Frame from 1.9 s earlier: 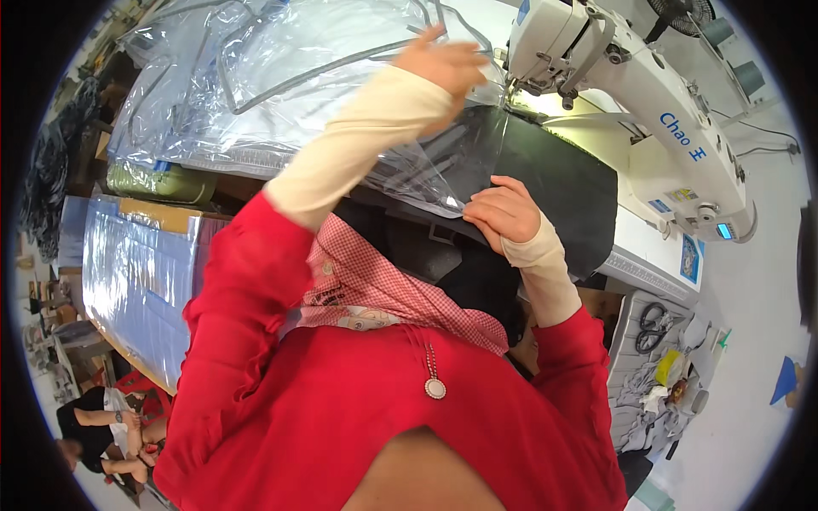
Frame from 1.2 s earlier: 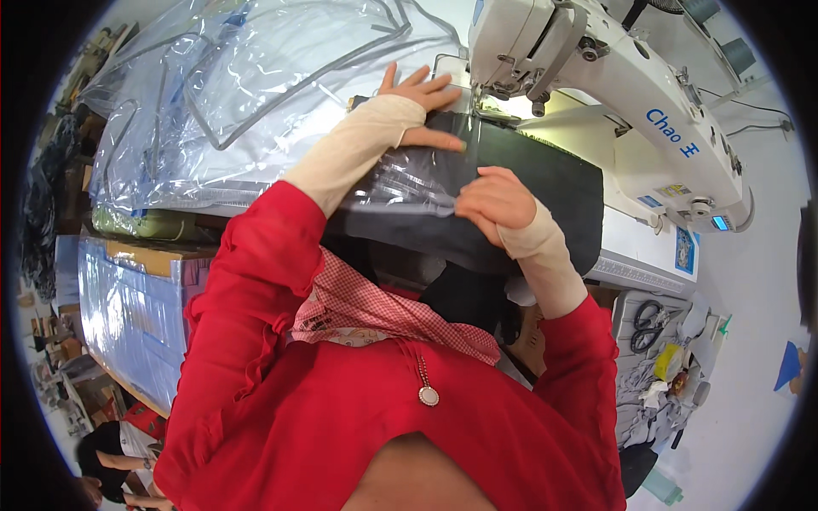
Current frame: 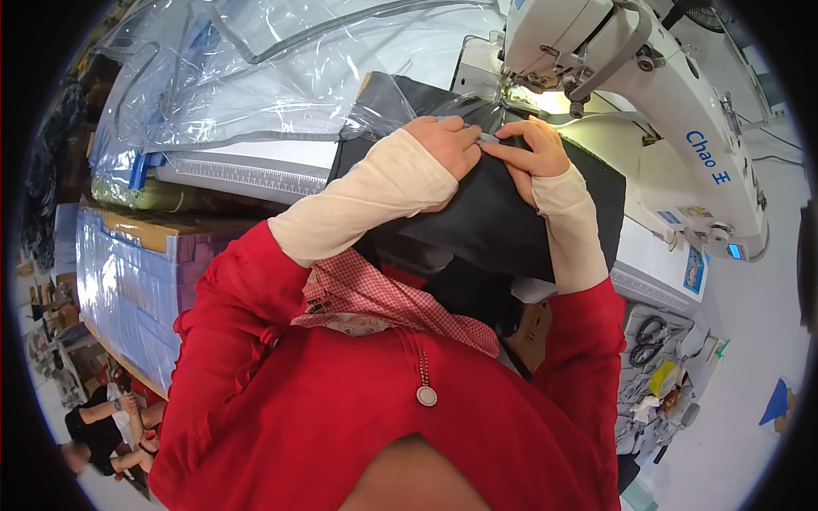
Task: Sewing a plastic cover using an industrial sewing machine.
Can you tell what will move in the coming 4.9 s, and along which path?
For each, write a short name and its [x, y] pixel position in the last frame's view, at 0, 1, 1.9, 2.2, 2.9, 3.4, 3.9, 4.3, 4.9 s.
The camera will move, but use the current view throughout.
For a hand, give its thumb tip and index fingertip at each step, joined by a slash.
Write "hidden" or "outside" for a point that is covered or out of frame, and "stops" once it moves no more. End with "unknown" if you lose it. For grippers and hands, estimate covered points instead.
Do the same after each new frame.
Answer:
clear plastic cover with gray trim: [281, 70] [299, 69] [278, 60] [264, 54] [148, 187] [149, 144] [226, 112] [233, 185] [280, 195]
left hand: [449, 174]/[469, 150] [499, 165]/[490, 109] [404, 88]/[432, 59] [245, 28]/[255, 11] unknown
right hand: [510, 160]/[491, 147] [520, 160]/[504, 141] [523, 156]/[512, 138] [399, 76]/[430, 41] unknown

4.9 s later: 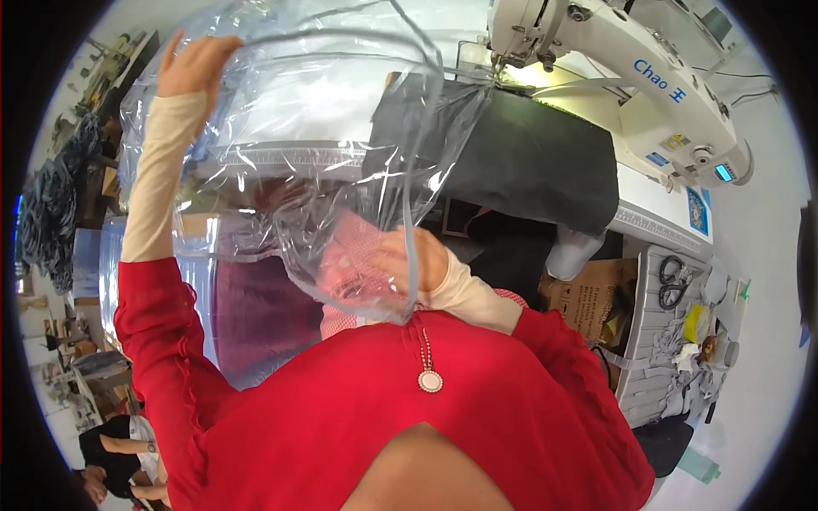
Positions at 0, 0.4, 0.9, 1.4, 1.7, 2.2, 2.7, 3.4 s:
clear plastic cover with gray trim: [320, 160] [311, 158] [316, 164] [288, 133] [296, 102] [295, 94] [308, 93] [292, 92]
left hand: [220, 55]/[237, 40] [227, 113]/[232, 109] [276, 99]/[248, 93] [467, 98]/[481, 88] [473, 65]/[478, 57] [471, 75]/[468, 69] [471, 68]/[475, 62] [488, 60]/[488, 43]
right hand: [386, 281]/[373, 260] [428, 288]/[418, 280] [441, 217]/[423, 218] [444, 251]/[446, 249] [441, 255]/[442, 255] [456, 244]/[452, 263] [465, 245]/[460, 263] [474, 203]/[468, 228]

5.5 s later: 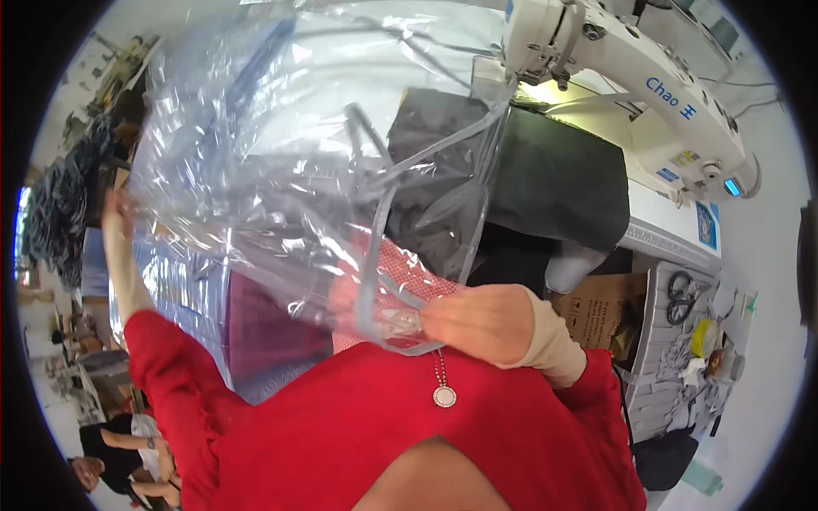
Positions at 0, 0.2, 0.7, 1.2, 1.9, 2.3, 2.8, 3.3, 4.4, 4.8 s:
clear plastic cover with gray trim: [320, 185] [350, 174] [324, 194] [324, 199] [323, 214] [322, 208] [339, 190] [356, 139] [363, 87] [366, 76]
left hand: [125, 173]/[132, 172] [176, 206]/[176, 196] [105, 194]/[96, 180] [140, 228]/[138, 222] [139, 227]/[137, 218] [128, 219]/[124, 211] [131, 236]/[127, 223] [132, 181]/[129, 174] [489, 165]/[510, 147] [502, 144]/[522, 130]
right hand: [462, 332]/[444, 315] [467, 342]/[453, 331] [474, 337]/[462, 325] [453, 307]/[454, 289] [465, 314]/[460, 302] [466, 322]/[455, 309] [473, 326]/[461, 313] [513, 248]/[498, 235] [512, 184]/[512, 173] [518, 171]/[518, 157]

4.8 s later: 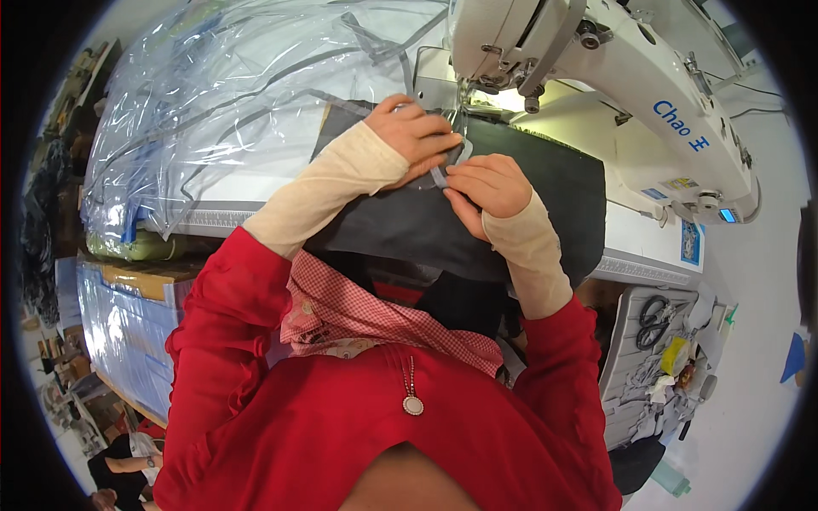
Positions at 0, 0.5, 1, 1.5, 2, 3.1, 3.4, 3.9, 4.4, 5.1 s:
clear plastic cover with gray trim: [256, 109] [241, 121] [236, 117] [234, 117] [248, 103] [232, 103] [216, 114] [206, 117] [193, 152] [207, 140]
large black-handled scissors: [654, 324] [654, 324] [654, 324] [654, 324] [654, 324] [654, 324] [654, 324] [654, 324] [684, 325] [422, 189]
left hand: [435, 160]/[459, 139] [446, 140]/[459, 116] [425, 127]/[460, 120] [425, 127]/[463, 117] [448, 138]/[466, 119] [442, 91]/[444, 63] [386, 105]/[379, 74] [407, 100]/[419, 86] [383, 104]/[388, 98] [400, 103]/[400, 101]
right hand: [456, 195]/[454, 180] [458, 182]/[454, 153] [461, 181]/[451, 157] [459, 180]/[452, 167] [461, 179]/[454, 168] [465, 188]/[457, 178] [544, 238]/[547, 229] [650, 305]/[671, 313] [673, 297]/[677, 304] [455, 148]/[415, 221]

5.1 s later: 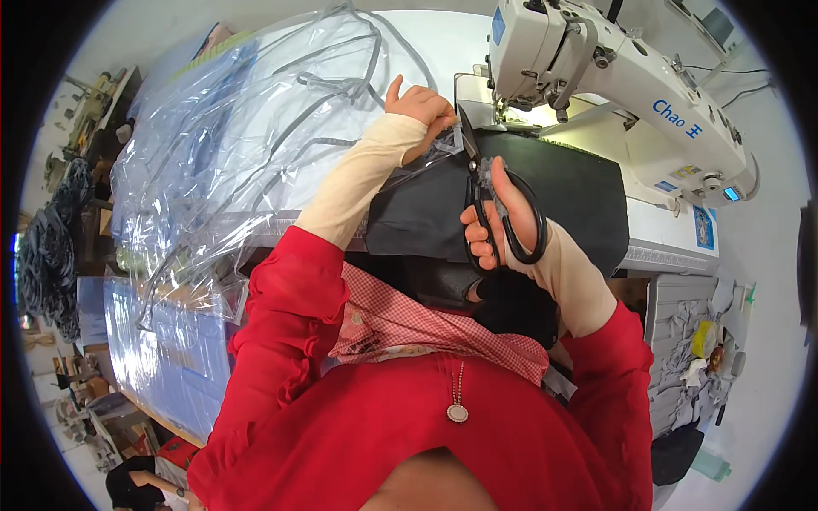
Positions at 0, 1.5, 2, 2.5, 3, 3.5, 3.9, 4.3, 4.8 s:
clear plastic cover with gray trim: [262, 153] [239, 166] [265, 151] [253, 154] [255, 165] [248, 168] [246, 162] [258, 161] [231, 223]
large black-handled scissors: [486, 185] [398, 98] [388, 160] [346, 238] [412, 248] [358, 252] [346, 230] [387, 216] [316, 288]
left hand: [443, 122]/[443, 120] [326, 112]/[320, 108] [235, 82]/[202, 85] [311, 164]/[313, 121] [289, 148]/[293, 148] [283, 158]/[281, 153] [287, 158]/[288, 155] [280, 160]/[274, 158] [172, 192]/[174, 187]
right hand: [501, 155]/[469, 223] [383, 140]/[418, 115] [383, 182]/[385, 157] [365, 245]/[357, 209] [416, 263]/[400, 293] [390, 226]/[375, 302] [379, 202]/[364, 280] [389, 227]/[408, 259] [339, 294]/[342, 273]

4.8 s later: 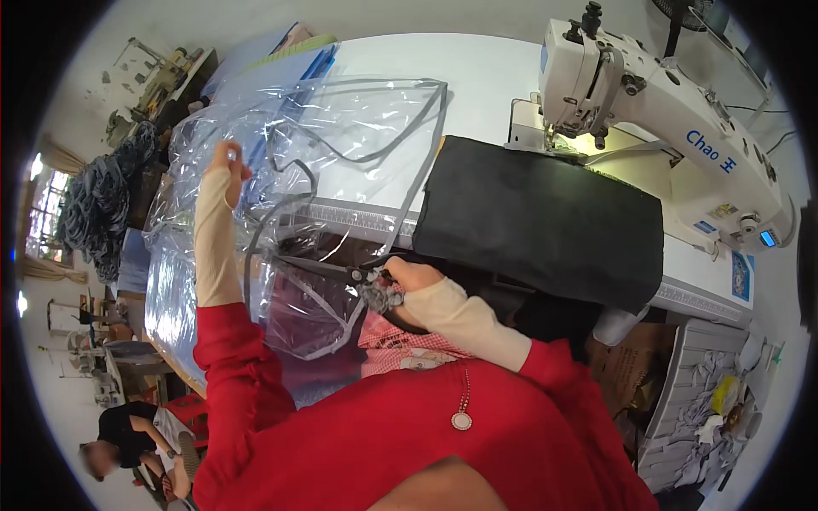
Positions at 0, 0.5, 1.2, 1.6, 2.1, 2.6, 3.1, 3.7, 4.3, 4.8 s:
clear plastic cover with gray trim: [294, 204] [290, 204] [321, 170] [327, 166] [336, 166] [331, 171] [363, 185] [378, 191] [308, 165] [308, 201]
large black-handled scissors: [362, 276] [379, 201] [501, 247] [495, 227] [493, 210] [500, 204] [562, 268] [715, 410] [705, 371] [693, 397]
left hand: [245, 164]/[247, 160] [339, 140]/[349, 105] [476, 138]/[487, 124] [473, 152]/[474, 145] [467, 149]/[472, 147] [470, 158]/[472, 156] [488, 183]/[485, 190] [724, 366]/[710, 363] [234, 120]/[202, 102] [177, 236]/[164, 225]
right hand: [382, 285]/[388, 267] [407, 213]/[412, 196] [506, 262]/[479, 292] [520, 228]/[470, 265] [515, 207]/[462, 248] [519, 196]/[483, 243] [553, 274]/[547, 288] [704, 391]/[697, 393] [689, 365]/[698, 375] [645, 244]/[655, 238]

